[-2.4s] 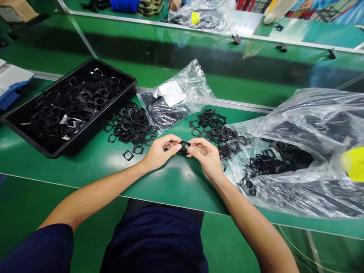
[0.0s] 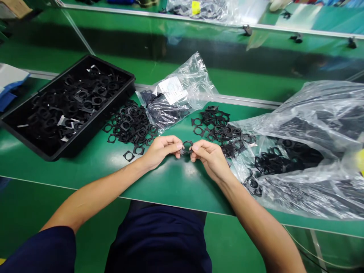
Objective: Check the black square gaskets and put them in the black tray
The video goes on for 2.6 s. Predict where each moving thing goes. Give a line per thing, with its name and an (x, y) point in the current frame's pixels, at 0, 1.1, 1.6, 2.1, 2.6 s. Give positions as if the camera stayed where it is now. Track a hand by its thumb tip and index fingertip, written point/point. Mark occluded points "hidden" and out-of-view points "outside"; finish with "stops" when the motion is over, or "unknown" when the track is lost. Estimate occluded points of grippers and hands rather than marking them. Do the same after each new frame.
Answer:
right hand: (191, 144)/(192, 150) (193, 148)/(189, 144) (188, 152)/(188, 150) (186, 155)/(187, 152) (189, 149)/(190, 148)

